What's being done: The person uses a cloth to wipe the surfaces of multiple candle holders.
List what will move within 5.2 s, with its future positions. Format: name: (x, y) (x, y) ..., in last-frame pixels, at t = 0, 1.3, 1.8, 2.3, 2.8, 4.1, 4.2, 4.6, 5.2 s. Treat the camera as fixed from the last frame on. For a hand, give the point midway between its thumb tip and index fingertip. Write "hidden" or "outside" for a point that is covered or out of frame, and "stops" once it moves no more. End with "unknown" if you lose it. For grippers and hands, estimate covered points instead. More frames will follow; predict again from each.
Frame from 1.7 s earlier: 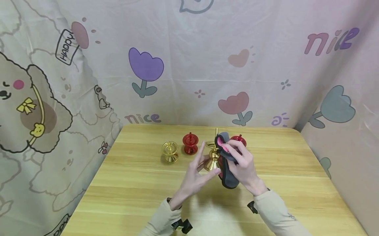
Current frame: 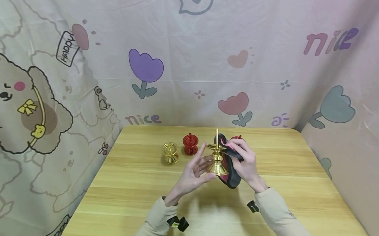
gold candle holder: (217, 158) (215, 156) (214, 156) (214, 159) (215, 156) (214, 159) (214, 159) (206, 151) (205, 150)
gray and pink cloth: (230, 164) (229, 162) (229, 164) (228, 164) (229, 163) (228, 164) (228, 164) (228, 166) (217, 164)
left hand: (207, 159) (207, 159) (206, 158) (205, 159) (207, 159) (206, 160) (205, 159) (201, 154) (200, 153)
right hand: (222, 148) (221, 148) (221, 149) (219, 151) (222, 149) (220, 149) (221, 147) (220, 153) (211, 160)

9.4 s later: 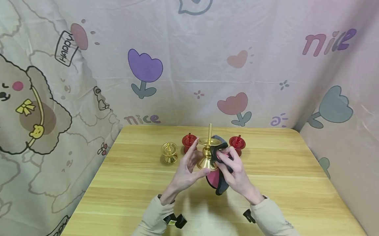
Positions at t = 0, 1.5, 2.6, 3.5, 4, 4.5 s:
gold candle holder: (208, 152) (208, 155) (210, 154) (210, 149) (215, 144) (215, 141)
gray and pink cloth: (218, 168) (220, 169) (221, 167) (244, 181) (246, 182) (248, 183)
left hand: (202, 153) (201, 156) (203, 156) (204, 151) (207, 147) (206, 144)
right hand: (212, 158) (212, 161) (215, 160) (252, 163) unknown

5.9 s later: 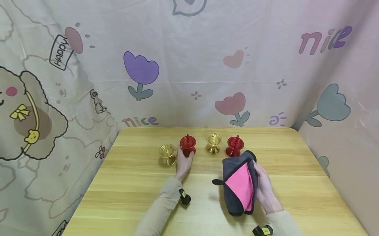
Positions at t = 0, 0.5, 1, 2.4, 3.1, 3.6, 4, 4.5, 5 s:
red candle holder: (188, 146) (189, 146) (198, 151) (208, 165) (209, 172) stops
gray and pink cloth: hidden hidden (240, 175) (225, 169) (228, 175) stops
left hand: (182, 148) (184, 144) (193, 148) (204, 159) (210, 166) stops

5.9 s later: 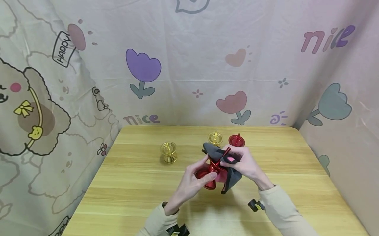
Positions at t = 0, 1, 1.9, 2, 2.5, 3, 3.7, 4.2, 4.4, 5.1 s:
red candle holder: (212, 169) (212, 167) (209, 164) (209, 163) (205, 160) (206, 162) (207, 160) (207, 165) (209, 162) (212, 164)
gray and pink cloth: (227, 168) (228, 168) (224, 162) (223, 162) (223, 173) (223, 166) (222, 162) (222, 167) (223, 163) (226, 167)
left hand: (211, 165) (211, 163) (206, 158) (205, 157) (202, 155) (203, 156) (203, 156) (203, 158) (204, 158) (201, 165)

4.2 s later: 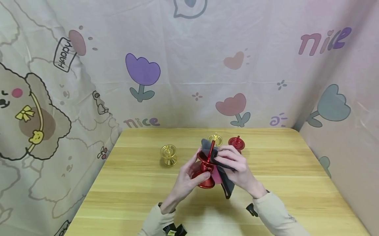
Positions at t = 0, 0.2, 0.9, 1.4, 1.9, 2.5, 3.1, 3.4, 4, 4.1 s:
red candle holder: (207, 167) (208, 165) (211, 167) (208, 161) (212, 161) (213, 167) (207, 158) (207, 158) (205, 157) (203, 156)
gray and pink cloth: (221, 169) (222, 166) (225, 169) (223, 162) (225, 161) (227, 168) (222, 168) (223, 169) (219, 167) (218, 167)
right hand: (212, 163) (215, 159) (216, 159) (216, 156) (220, 156) (221, 160) (218, 154) (220, 154) (215, 157) (214, 156)

